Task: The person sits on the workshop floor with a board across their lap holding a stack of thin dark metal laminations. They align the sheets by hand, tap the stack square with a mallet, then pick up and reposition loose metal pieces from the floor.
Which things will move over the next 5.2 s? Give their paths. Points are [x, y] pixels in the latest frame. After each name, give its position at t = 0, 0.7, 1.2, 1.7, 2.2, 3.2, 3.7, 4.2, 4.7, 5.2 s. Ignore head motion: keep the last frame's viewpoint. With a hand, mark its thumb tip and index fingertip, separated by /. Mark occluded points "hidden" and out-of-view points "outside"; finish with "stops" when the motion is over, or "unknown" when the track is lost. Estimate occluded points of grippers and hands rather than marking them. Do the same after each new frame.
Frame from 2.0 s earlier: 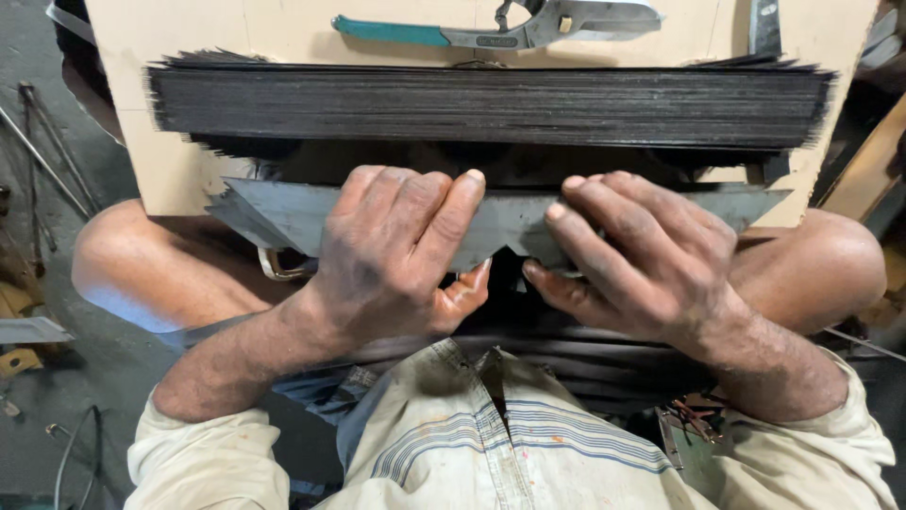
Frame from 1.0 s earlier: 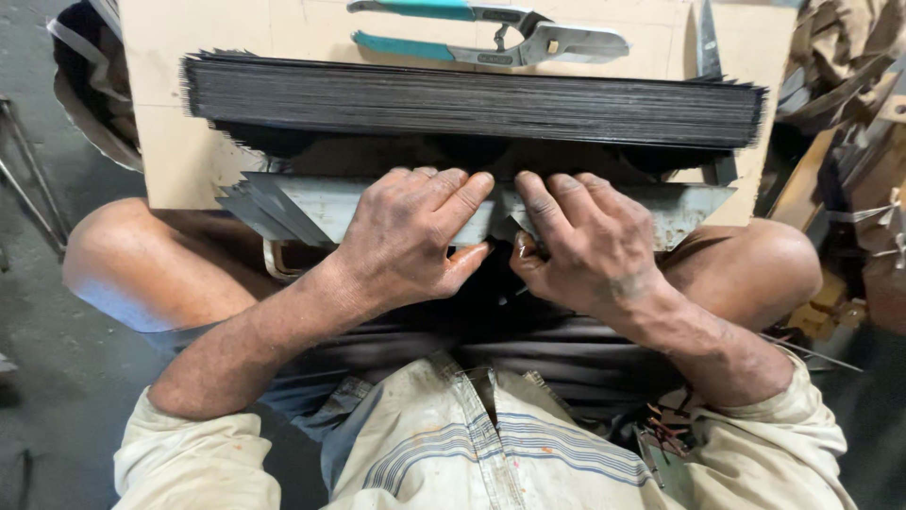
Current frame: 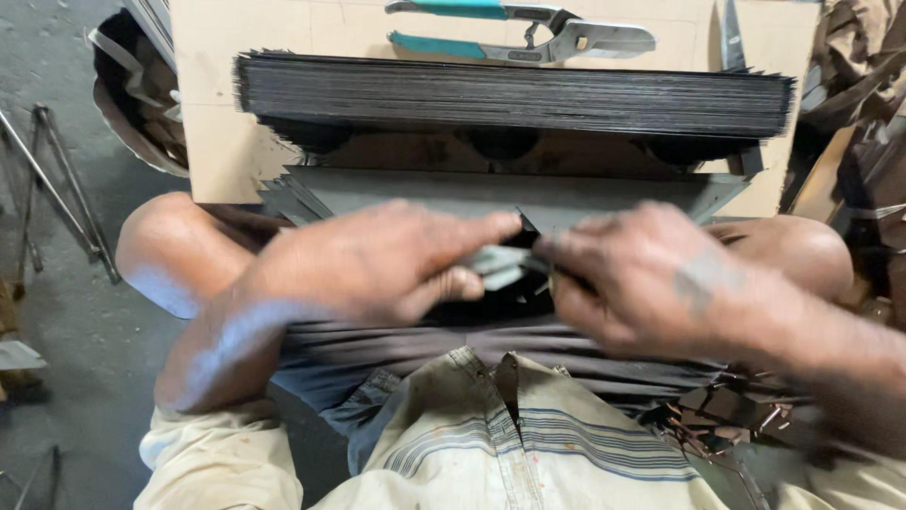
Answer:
long grey lamination strip with pointed ends: [507, 258] [503, 390] [495, 393] [514, 381] [523, 335] [526, 171] [607, 141] [583, 166] [536, 190] [603, 158]
V-notched grey lamination sheet: [503, 276] [492, 417] [487, 428] [483, 424] [515, 392] [515, 392] [515, 392] [515, 392] hidden hidden
left hand: [478, 293]/[515, 228] [464, 424]/[480, 385] [454, 412]/[477, 390] [467, 407]/[480, 372] [442, 349]/[482, 296] [438, 179]/[463, 147] [661, 151]/[693, 121] [678, 179]/[692, 156] [616, 216]/[618, 206] [647, 166]/[670, 152]
right hand: [563, 286]/[554, 258] [543, 414]/[523, 389] [547, 430]/[528, 390] [603, 414]/[563, 372] [594, 346]/[591, 301] [739, 212]/[749, 205] [742, 197]/[786, 172] [704, 198]/[744, 167] [709, 173]/[744, 165] [708, 171]/[741, 160]

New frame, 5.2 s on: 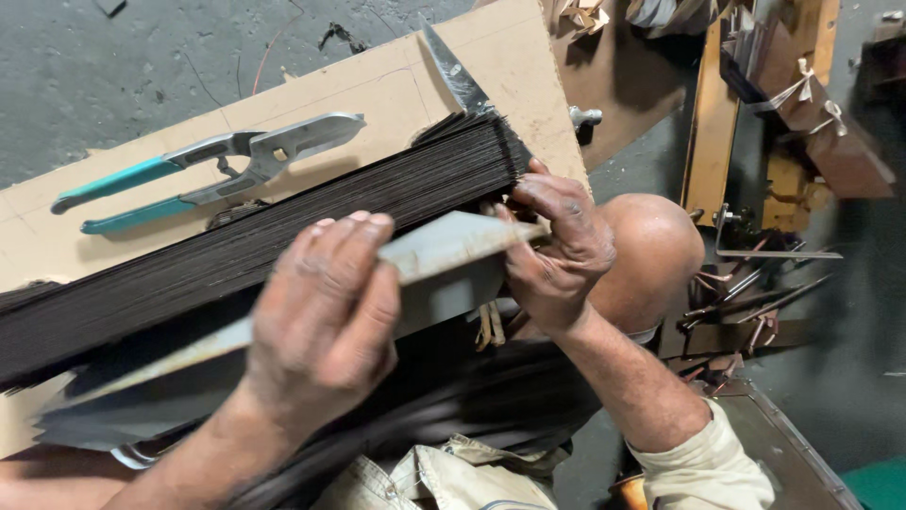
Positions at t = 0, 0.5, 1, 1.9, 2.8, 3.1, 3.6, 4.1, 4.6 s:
long grey lamination strip with pointed ends: [311, 302] [366, 239] [350, 240] [342, 241] [330, 261] [288, 280] [283, 274] [283, 280] [280, 287]
left hand: [382, 273]/[391, 256] [403, 257]/[422, 209] [411, 236]/[427, 197] [418, 239]/[425, 205] [318, 264]/[321, 245] [188, 329]/[175, 329] [183, 311]/[168, 311] stops
right hand: [496, 209]/[516, 191] [495, 218]/[510, 192] [497, 219]/[513, 193] [494, 223]/[511, 206] [545, 220]/[560, 224] [561, 188]/[543, 178] [567, 199]/[554, 196] [531, 198]/[524, 196] [532, 207]/[520, 203]

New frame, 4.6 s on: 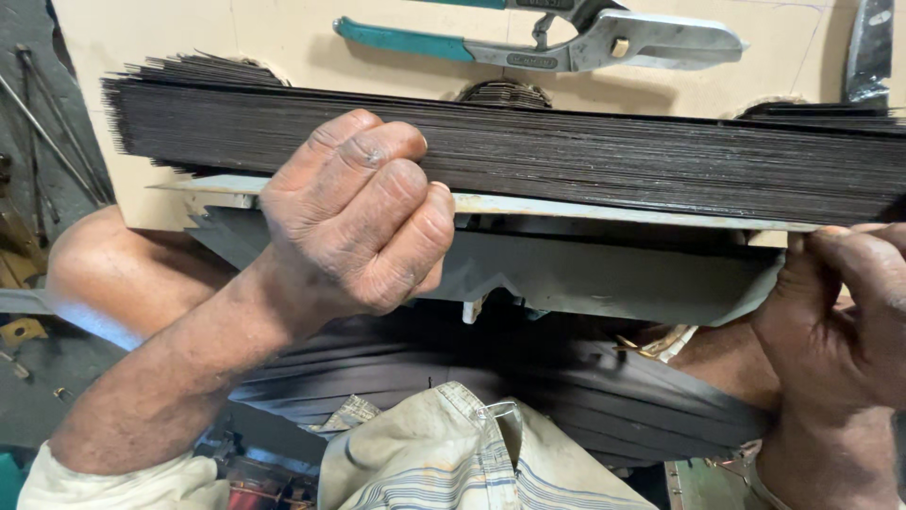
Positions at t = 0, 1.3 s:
long grey lamination strip with pointed ends: [503, 205] [478, 184]
left hand: [429, 193]/[431, 188] [349, 210]/[359, 195]
right hand: [815, 252]/[819, 245] [745, 222]/[753, 208]

